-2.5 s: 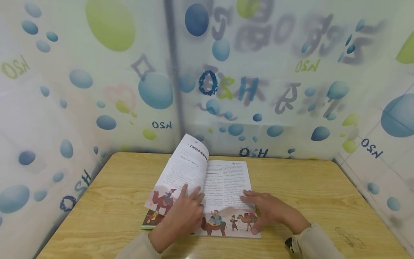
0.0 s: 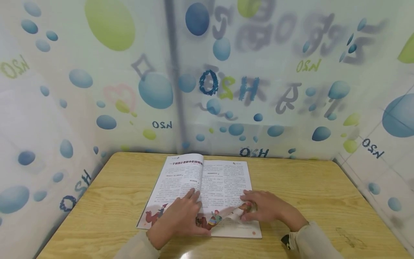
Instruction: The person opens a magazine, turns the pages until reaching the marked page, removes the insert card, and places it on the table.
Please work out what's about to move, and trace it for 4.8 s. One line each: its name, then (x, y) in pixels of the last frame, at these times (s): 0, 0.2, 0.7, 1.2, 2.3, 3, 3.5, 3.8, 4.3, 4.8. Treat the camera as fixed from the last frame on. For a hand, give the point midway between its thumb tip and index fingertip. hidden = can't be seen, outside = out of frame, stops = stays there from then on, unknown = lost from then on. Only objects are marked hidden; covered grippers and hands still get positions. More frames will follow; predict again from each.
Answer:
left hand: (201, 219) (201, 217) (204, 210) (216, 210) (207, 208) (204, 212) (199, 210) (199, 210) (197, 204) (196, 204)
right hand: (237, 208) (237, 207) (241, 202) (244, 189) (240, 202) unknown

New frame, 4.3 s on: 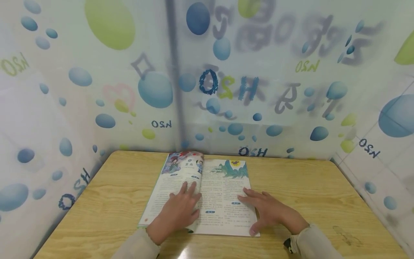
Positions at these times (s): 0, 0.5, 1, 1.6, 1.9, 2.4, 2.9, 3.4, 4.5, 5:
left hand: (196, 202) (196, 202) (196, 202) (211, 218) (211, 219) (211, 211) (218, 211) (212, 211) (202, 213) (196, 211)

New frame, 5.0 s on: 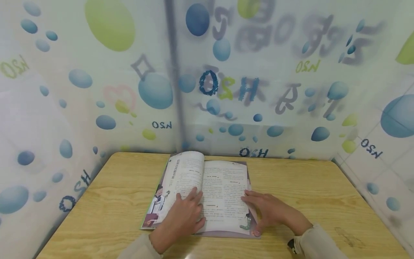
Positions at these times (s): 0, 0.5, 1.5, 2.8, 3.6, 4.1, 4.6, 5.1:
left hand: (197, 213) (196, 212) (200, 212) (208, 211) (213, 215) (207, 216) (204, 212) (200, 216)
right hand: (243, 216) (243, 216) (241, 211) (243, 203) (247, 186) (244, 214) stops

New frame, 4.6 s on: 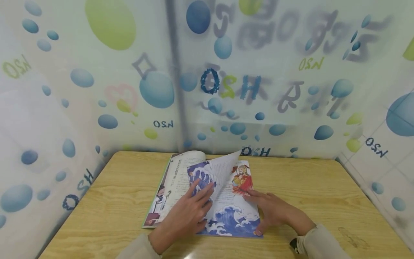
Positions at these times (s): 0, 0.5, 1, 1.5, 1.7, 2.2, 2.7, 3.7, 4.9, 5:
left hand: (205, 211) (202, 215) (200, 214) (199, 210) (200, 209) (199, 208) (198, 208) (204, 219) (217, 212) (216, 210)
right hand: (245, 214) (245, 214) (245, 214) (245, 214) (245, 214) (245, 214) (245, 213) (241, 205) (250, 181) (251, 182)

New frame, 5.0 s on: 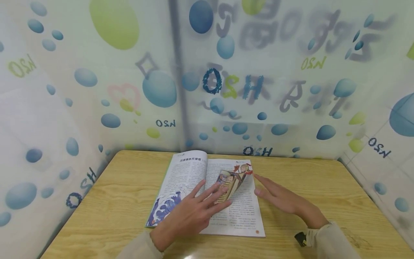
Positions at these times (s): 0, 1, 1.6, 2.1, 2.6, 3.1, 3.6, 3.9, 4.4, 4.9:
left hand: (217, 209) (203, 214) (198, 213) (198, 211) (198, 211) (198, 211) (201, 211) (206, 217) (206, 220) (207, 214)
right hand: (253, 182) (246, 216) (247, 216) (246, 216) (246, 216) (246, 216) (245, 213) (243, 211) (243, 205) (243, 202)

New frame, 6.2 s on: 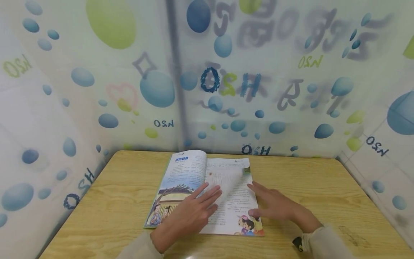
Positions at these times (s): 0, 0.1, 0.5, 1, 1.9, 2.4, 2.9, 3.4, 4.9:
left hand: (209, 211) (208, 211) (203, 214) (198, 213) (198, 213) (197, 213) (205, 221) (202, 217) (214, 208)
right hand: (245, 198) (245, 207) (245, 214) (246, 214) (245, 214) (244, 211) (243, 208) (242, 203) (243, 201)

